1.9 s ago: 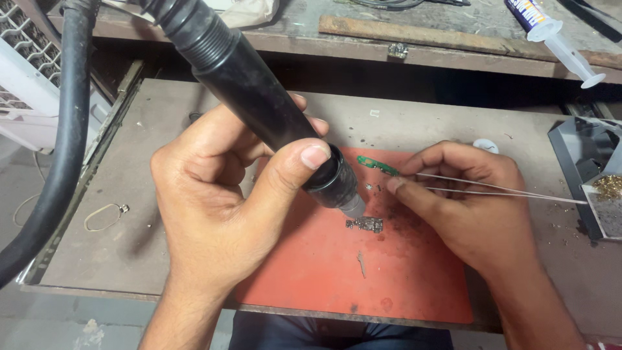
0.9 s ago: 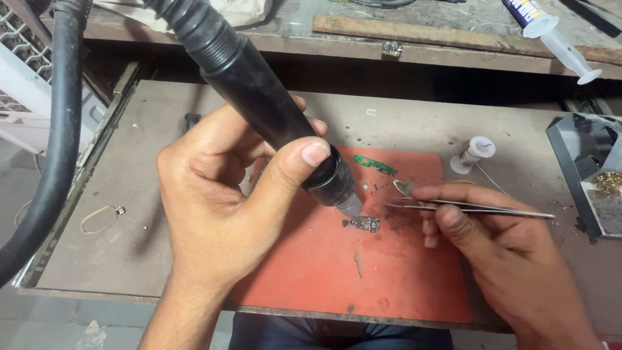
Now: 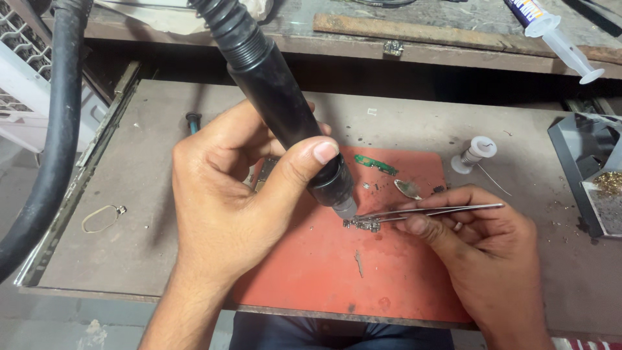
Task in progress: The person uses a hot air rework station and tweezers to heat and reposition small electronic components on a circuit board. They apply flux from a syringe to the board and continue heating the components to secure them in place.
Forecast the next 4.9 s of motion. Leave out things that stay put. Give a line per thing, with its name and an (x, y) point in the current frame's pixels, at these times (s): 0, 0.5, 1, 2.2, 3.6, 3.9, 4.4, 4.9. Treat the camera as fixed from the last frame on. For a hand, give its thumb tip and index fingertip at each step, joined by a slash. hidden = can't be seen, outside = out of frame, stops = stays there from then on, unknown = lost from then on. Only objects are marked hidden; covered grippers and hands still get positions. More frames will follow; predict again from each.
right hand: (416, 219)/(418, 204) (413, 223)/(415, 208) (409, 225)/(412, 209) (408, 212)/(415, 197) (425, 207)/(429, 193) (417, 218)/(417, 204) stops

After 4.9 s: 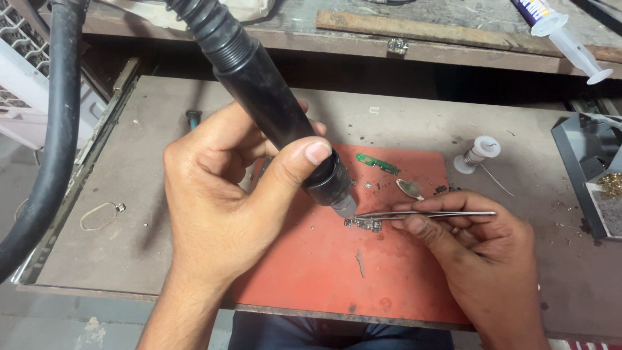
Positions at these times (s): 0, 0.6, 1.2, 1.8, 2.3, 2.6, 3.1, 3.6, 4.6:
black hot air gun: (272, 106) (274, 104) (270, 103) (270, 102) (270, 101) (265, 98) (260, 98) (266, 98) (282, 103)
metal tweezers: (426, 215) (430, 206) (438, 211) (465, 203) (500, 195) (514, 194) (527, 188) (512, 191) (460, 208)
left hand: (319, 143)/(308, 127) (321, 143)/(310, 126) (317, 144)/(307, 125) (317, 144)/(305, 129) (321, 140)/(306, 115) (318, 139)/(303, 107) (315, 140)/(296, 105) (319, 139)/(301, 103) (327, 146)/(316, 126)
right hand: (415, 219)/(415, 206) (419, 212)/(419, 199) (421, 215)/(423, 199) (441, 206)/(451, 195) (444, 197)/(456, 181) (474, 195)/(448, 169) (497, 183)/(440, 145) (468, 192)/(451, 170) (435, 213)/(443, 198)

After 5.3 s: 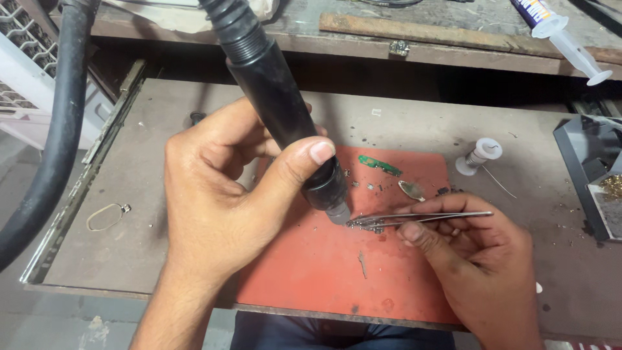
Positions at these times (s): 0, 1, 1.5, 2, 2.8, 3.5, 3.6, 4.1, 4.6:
black hot air gun: (278, 105) (276, 106) (278, 105) (281, 108) (261, 103) stops
metal tweezers: (422, 218) (419, 221) (419, 220) (419, 220) (425, 197) (425, 199) (426, 201) (423, 203) (442, 199)
left hand: (322, 144)/(312, 122) (321, 144)/(311, 123) (323, 145)/(313, 125) (325, 148)/(315, 127) (307, 140)/(297, 126) stops
right hand: (412, 231)/(415, 210) (408, 232)/(410, 214) (408, 231)/(409, 213) (407, 230)/(409, 214) (412, 206)/(418, 191) (411, 207)/(417, 191) (414, 208)/(417, 191) (410, 206)/(413, 193) (404, 203)/(407, 188)

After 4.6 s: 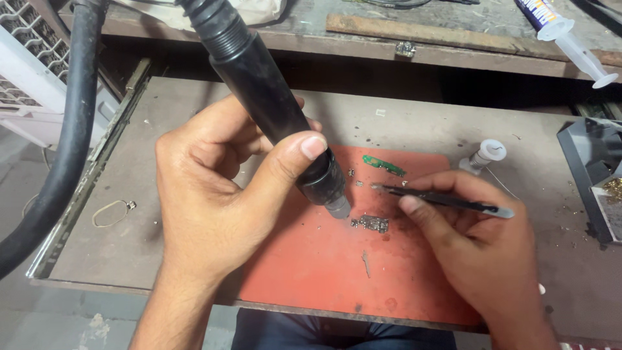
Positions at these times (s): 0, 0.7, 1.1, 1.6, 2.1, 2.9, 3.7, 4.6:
black hot air gun: (267, 100) (264, 102) (260, 102) (260, 103) (261, 104) (259, 104) (266, 101) (280, 97)
metal tweezers: (445, 200) (477, 186) (485, 183) (485, 182) (488, 183) (484, 186) (473, 183) (471, 197)
left hand: (314, 140)/(304, 121) (313, 140)/(302, 123) (311, 143)/(300, 123) (309, 146)/(300, 124) (311, 143)/(301, 125) (310, 143)/(299, 125) (317, 141)/(306, 118) (331, 134)/(317, 116)
right hand: (407, 203)/(410, 189) (444, 183)/(428, 175) (458, 180)/(429, 168) (455, 178)/(428, 161) (458, 177)/(437, 149) (458, 190)/(436, 149) (445, 189)/(429, 171) (451, 203)/(440, 190)

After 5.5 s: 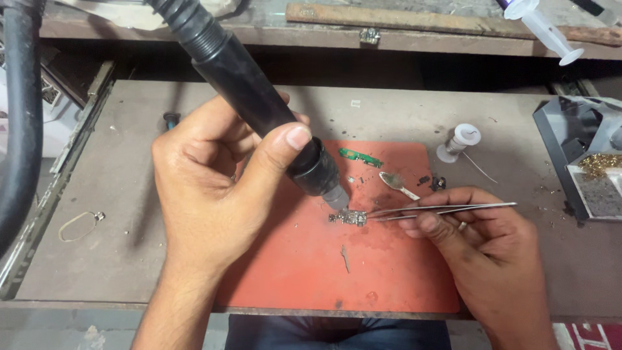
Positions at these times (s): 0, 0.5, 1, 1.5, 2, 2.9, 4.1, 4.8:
black hot air gun: (254, 96) (260, 101) (277, 100) (276, 102) (277, 104) (259, 96) (256, 93) (253, 100)
left hand: (299, 130)/(290, 129) (306, 135)/(298, 125) (324, 136)/(315, 131) (323, 138)/(314, 136) (325, 140)/(316, 135) (309, 133)/(300, 124) (307, 132)/(296, 120) (304, 134)/(295, 127)
right hand: (425, 217)/(421, 203) (421, 218)/(419, 204) (420, 221)/(418, 205) (417, 221)/(415, 206) (416, 220)/(415, 206) (421, 211)/(421, 197) (418, 216)/(417, 201) (407, 220)/(404, 205)

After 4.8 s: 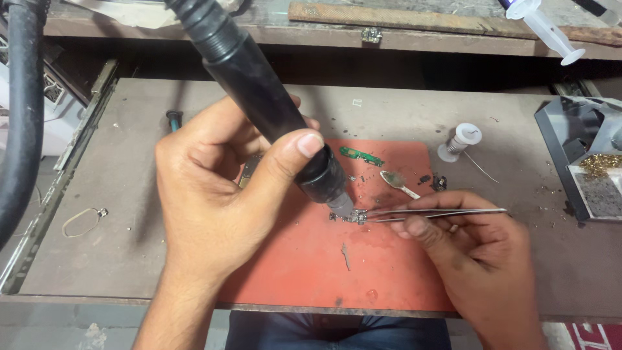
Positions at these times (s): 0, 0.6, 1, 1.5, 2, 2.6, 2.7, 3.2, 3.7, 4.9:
black hot air gun: (261, 100) (259, 101) (261, 103) (264, 104) (265, 103) (263, 103) (262, 103) (249, 96) (246, 94) (272, 96)
metal tweezers: (434, 214) (427, 213) (426, 213) (424, 213) (424, 212) (423, 212) (423, 212) (424, 185) (416, 186) (444, 214)
right hand: (412, 222)/(409, 207) (404, 225)/(403, 207) (402, 224)/(400, 208) (402, 223)/(399, 208) (402, 223)/(399, 208) (401, 222)/(400, 208) (400, 223)/(399, 208) (399, 194)/(402, 180) (398, 194)/(398, 174) (423, 222)/(426, 204)

